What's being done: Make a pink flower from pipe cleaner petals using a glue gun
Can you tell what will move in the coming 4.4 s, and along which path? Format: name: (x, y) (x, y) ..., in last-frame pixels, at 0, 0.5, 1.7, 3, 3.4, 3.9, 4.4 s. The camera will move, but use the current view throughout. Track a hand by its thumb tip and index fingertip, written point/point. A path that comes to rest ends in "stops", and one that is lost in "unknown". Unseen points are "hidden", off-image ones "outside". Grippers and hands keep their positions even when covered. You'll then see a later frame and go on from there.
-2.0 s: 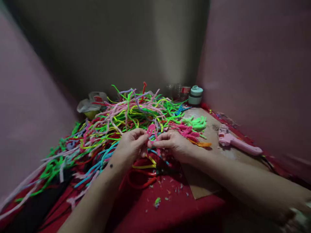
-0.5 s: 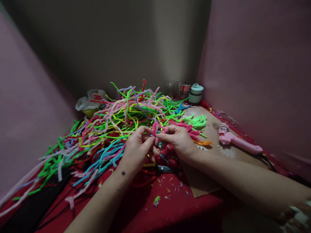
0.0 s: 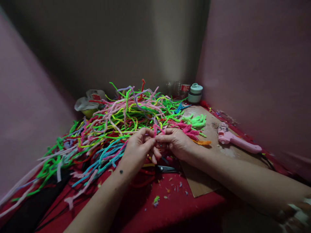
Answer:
pink pipe cleaner petal: (155, 132) (157, 135) (157, 135) (153, 138) stops
left hand: (160, 139)/(155, 136) (159, 138)/(156, 139) (150, 133)/(150, 132) (155, 137)/(155, 135) (152, 138)/(151, 142) (153, 138)/(152, 144) (154, 135)/(153, 140)
right hand: (155, 138)/(160, 138) (158, 133)/(159, 135) (155, 136)/(158, 139) (153, 145)/(153, 141) (151, 145)/(154, 151) (151, 147)/(156, 150) (152, 145)/(157, 150)

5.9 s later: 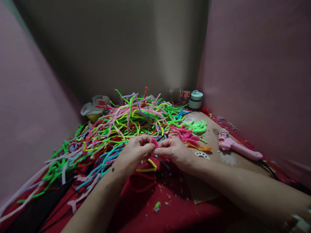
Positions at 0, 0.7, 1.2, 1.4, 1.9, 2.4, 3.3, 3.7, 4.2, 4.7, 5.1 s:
left hand: (158, 146)/(155, 148) (155, 147)/(156, 147) (159, 145)/(156, 148) (158, 141)/(155, 146) (154, 137)/(152, 144) (157, 148)/(156, 151) (155, 140)/(152, 137) (154, 143)/(156, 145) (155, 141)/(152, 147) (157, 147)/(158, 148) (156, 146)/(155, 146)
right hand: (153, 153)/(161, 157) (155, 154)/(161, 158) (154, 158)/(154, 159) (154, 156)/(158, 160) (155, 150)/(161, 154) (156, 149)/(156, 151) (157, 144)/(157, 147) (157, 146)/(157, 148) (157, 144)/(157, 147) (159, 146)/(157, 149) (160, 145)/(156, 145)

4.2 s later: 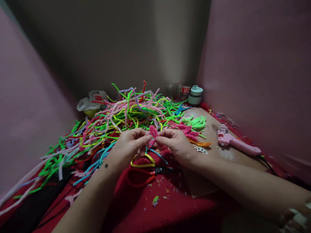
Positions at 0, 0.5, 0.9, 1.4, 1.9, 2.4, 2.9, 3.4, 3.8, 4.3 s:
pink pipe cleaner petal: (153, 134) (151, 137) (152, 137) (153, 137) (153, 133) (155, 134) (156, 134) (157, 138) (154, 139) (152, 143)
left hand: (154, 136)/(150, 143) (155, 143)/(156, 144) (155, 142)/(154, 141) (154, 144)/(153, 144) (156, 140)/(156, 139) (157, 138)/(157, 136) (159, 138)/(158, 135) (160, 137)/(158, 140) (158, 138)/(154, 138) (156, 134)/(150, 140)
right hand: (156, 139)/(156, 142) (158, 142)/(156, 145) (158, 140)/(155, 141) (158, 141)/(154, 142) (157, 140)/(157, 141) (161, 138)/(160, 144) (160, 139)/(160, 144) (159, 140)/(158, 147) (152, 144)/(156, 150) (151, 150)/(156, 155)

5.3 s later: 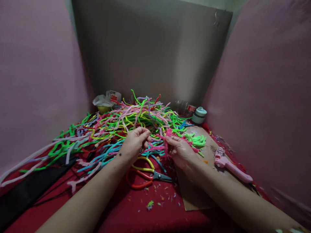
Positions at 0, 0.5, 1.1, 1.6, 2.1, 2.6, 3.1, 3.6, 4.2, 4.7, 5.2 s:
pink pipe cleaner petal: (168, 138) (169, 138) (173, 135) (171, 141) (168, 147) (166, 150) (167, 151) (165, 150) (166, 150) (167, 149) (170, 146)
left hand: (154, 132)/(152, 137) (172, 149)/(170, 150) (172, 147)/(166, 148) (168, 135)/(165, 138) (171, 145)/(170, 146) (168, 143)/(164, 147) (169, 145)/(166, 149) (169, 144)/(165, 148) (169, 143)/(164, 147) (170, 143)/(166, 148) (170, 147)/(163, 153)
right hand: (165, 137)/(167, 140) (166, 140)/(172, 146) (172, 134)/(174, 140) (170, 143)/(170, 147) (166, 152)/(170, 155) (163, 153)/(167, 157) (164, 154)/(168, 159) (162, 154)/(167, 158) (165, 154)/(170, 160) (167, 152)/(166, 154) (169, 149)/(170, 149)

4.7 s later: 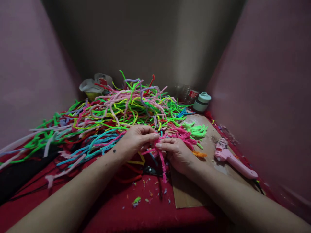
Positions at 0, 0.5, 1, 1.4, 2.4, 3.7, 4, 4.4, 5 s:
pink pipe cleaner petal: (158, 142) (162, 139) (163, 138) (162, 139) (162, 138) (166, 136) stops
left hand: (161, 135)/(156, 141) (161, 141)/(153, 147) (164, 143)/(161, 147) (165, 141)/(159, 147) (162, 141)/(157, 147) (165, 143)/(159, 149) (163, 145)/(157, 148) (158, 143)/(153, 146) (161, 145)/(154, 148)
right hand: (157, 146)/(157, 148) (160, 142)/(162, 142) (163, 137)/(165, 139) (164, 134)/(163, 138) (167, 131)/(165, 134) (161, 138)/(163, 141) (165, 133)/(167, 138) (169, 130)/(169, 136) (167, 130)/(167, 137)

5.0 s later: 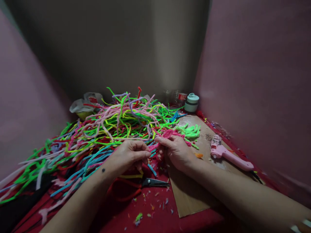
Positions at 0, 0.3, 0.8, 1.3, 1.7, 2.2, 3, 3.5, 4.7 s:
pink pipe cleaner petal: (160, 142) (160, 143) (156, 146) (157, 145) (154, 145) (154, 145) (154, 145) (153, 146) (153, 143)
left hand: (154, 154)/(149, 158) (152, 150)/(151, 149) (157, 152)/(155, 152) (156, 150)/(153, 152) (156, 148)/(152, 152) (157, 149)/(152, 154) (156, 149)/(150, 154) (155, 150)/(150, 155) (156, 148)/(152, 153)
right hand: (159, 138)/(160, 144) (159, 136)/(161, 143) (158, 140)/(158, 146) (161, 135)/(156, 148) (158, 141)/(155, 143) (158, 140)/(157, 147) (159, 140)/(157, 142) (159, 141)/(154, 139) (156, 142)/(154, 144)

